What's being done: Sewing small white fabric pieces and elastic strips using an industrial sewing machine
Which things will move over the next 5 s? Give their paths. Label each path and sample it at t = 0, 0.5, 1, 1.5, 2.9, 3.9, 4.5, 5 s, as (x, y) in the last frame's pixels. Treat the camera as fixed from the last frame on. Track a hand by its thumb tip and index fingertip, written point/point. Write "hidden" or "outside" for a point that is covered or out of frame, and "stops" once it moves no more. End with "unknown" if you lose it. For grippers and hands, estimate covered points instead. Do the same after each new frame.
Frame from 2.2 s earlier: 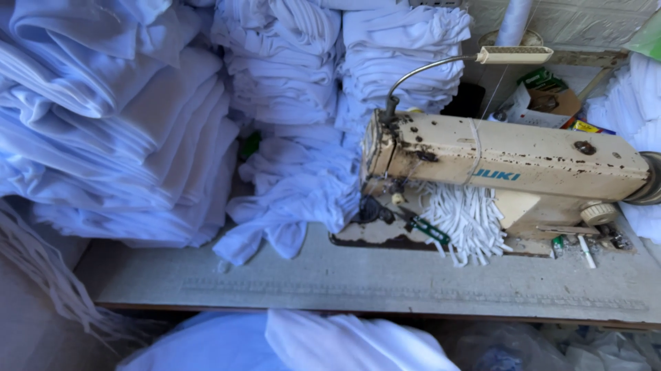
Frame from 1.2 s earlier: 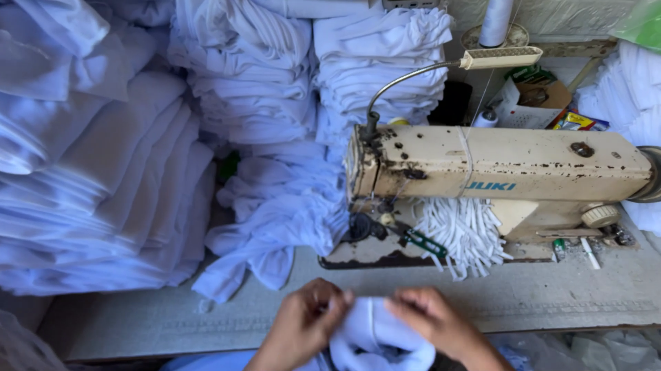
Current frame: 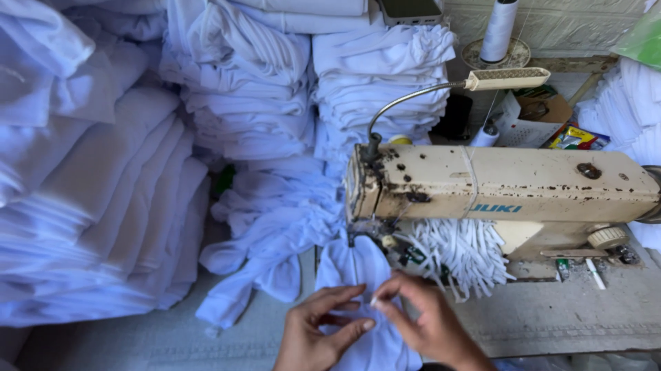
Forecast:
white fabric piece: (362, 299) (362, 313) (362, 313) (358, 297) (360, 310) (369, 306) (376, 316) (325, 302)
white elastic strip: (374, 302) (325, 299) (348, 316) (351, 328) (352, 267) hidden hidden hidden
green thread snips: (415, 256) (415, 256) (415, 256) (415, 256) hidden (433, 260) (428, 261) (409, 241)
left hand: (368, 320)/(362, 288) (234, 300)/(236, 291) (269, 294)/(274, 289) (355, 324)/(357, 299) (341, 263)/(349, 256) (350, 270)/(356, 252) (385, 272)/(365, 239) (350, 262)/(351, 253)
right hand: (378, 302)/(376, 300) (411, 311)/(403, 303) (438, 289)/(433, 284) (350, 329)/(361, 320) (364, 260)/(356, 259) (423, 259)/(427, 250) (530, 260)/(539, 253) (416, 248)/(407, 233)

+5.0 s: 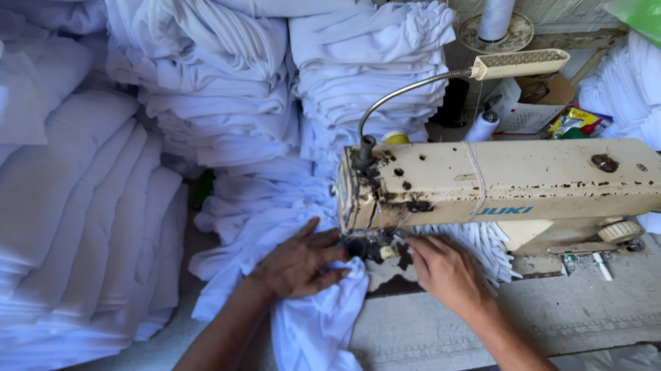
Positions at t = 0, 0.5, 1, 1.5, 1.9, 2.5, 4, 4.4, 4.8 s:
white fabric piece: (320, 319) (322, 315) (325, 321) (321, 304) (258, 328) (284, 331) (255, 314) (289, 325) (281, 323)
green thread snips: (407, 247) (372, 254) (396, 256) (424, 260) stops
left hand: (345, 276)/(345, 264) (342, 273)/(358, 263) (345, 287)/(359, 258) (288, 359)/(294, 317) (338, 298)/(339, 275) outside/(371, 367) (360, 319)/(359, 293) outside/(368, 370) outside/(366, 367)
right hand: (415, 253)/(405, 237) (373, 261)/(381, 248) (387, 254)/(395, 247) (363, 313)/(361, 304) outside (373, 359)/(362, 339) outside/(346, 363) (372, 349)/(374, 313) (377, 364)/(366, 361)

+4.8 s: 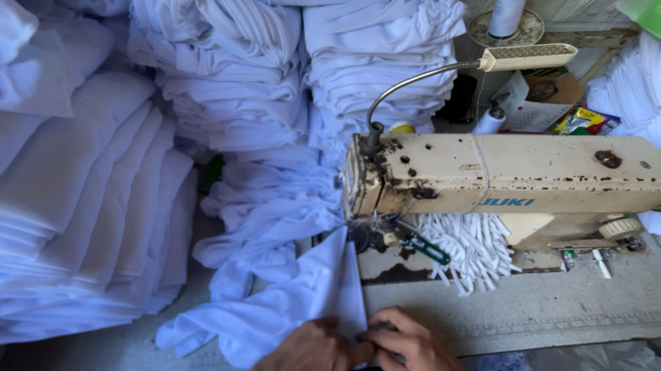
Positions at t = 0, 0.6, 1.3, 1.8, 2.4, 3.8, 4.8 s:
white fabric piece: (284, 304) (261, 293) (266, 286) (293, 304) (267, 298) (267, 294) (267, 291)
left hand: (352, 359)/(366, 349) (340, 278)/(354, 262) (359, 309)/(361, 287) (354, 359)/(370, 351) (341, 302)/(356, 288) (347, 291)/(357, 272) (346, 304)/(357, 291)
right hand: (377, 345)/(366, 342) (361, 302)/(356, 300) (337, 348)/(347, 337) (375, 337)/(373, 300) (360, 348)/(353, 337) (359, 332)/(354, 323) (356, 338)/(351, 338)

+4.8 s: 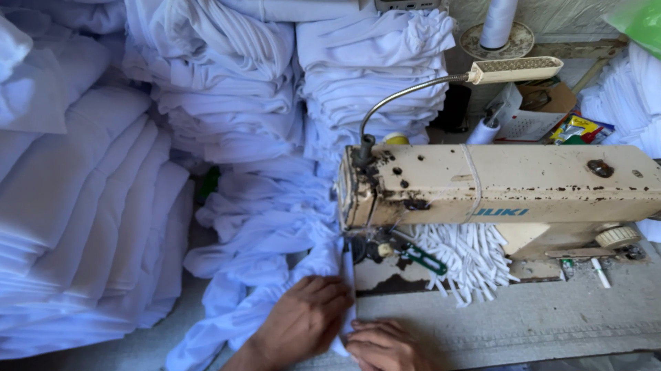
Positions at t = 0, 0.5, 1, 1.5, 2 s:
white fabric piece: (263, 301) (241, 282) (254, 281) stops
small white stick: (601, 273) (601, 273) (601, 273) (598, 263) (626, 303)
left hand: (342, 314)/(353, 300) (323, 255)/(330, 242) outside/(305, 362) unknown
right hand: (352, 348)/(348, 349) (332, 293)/(323, 271) (545, 296)/(551, 289) (598, 275)/(610, 276) (623, 312)/(627, 302)

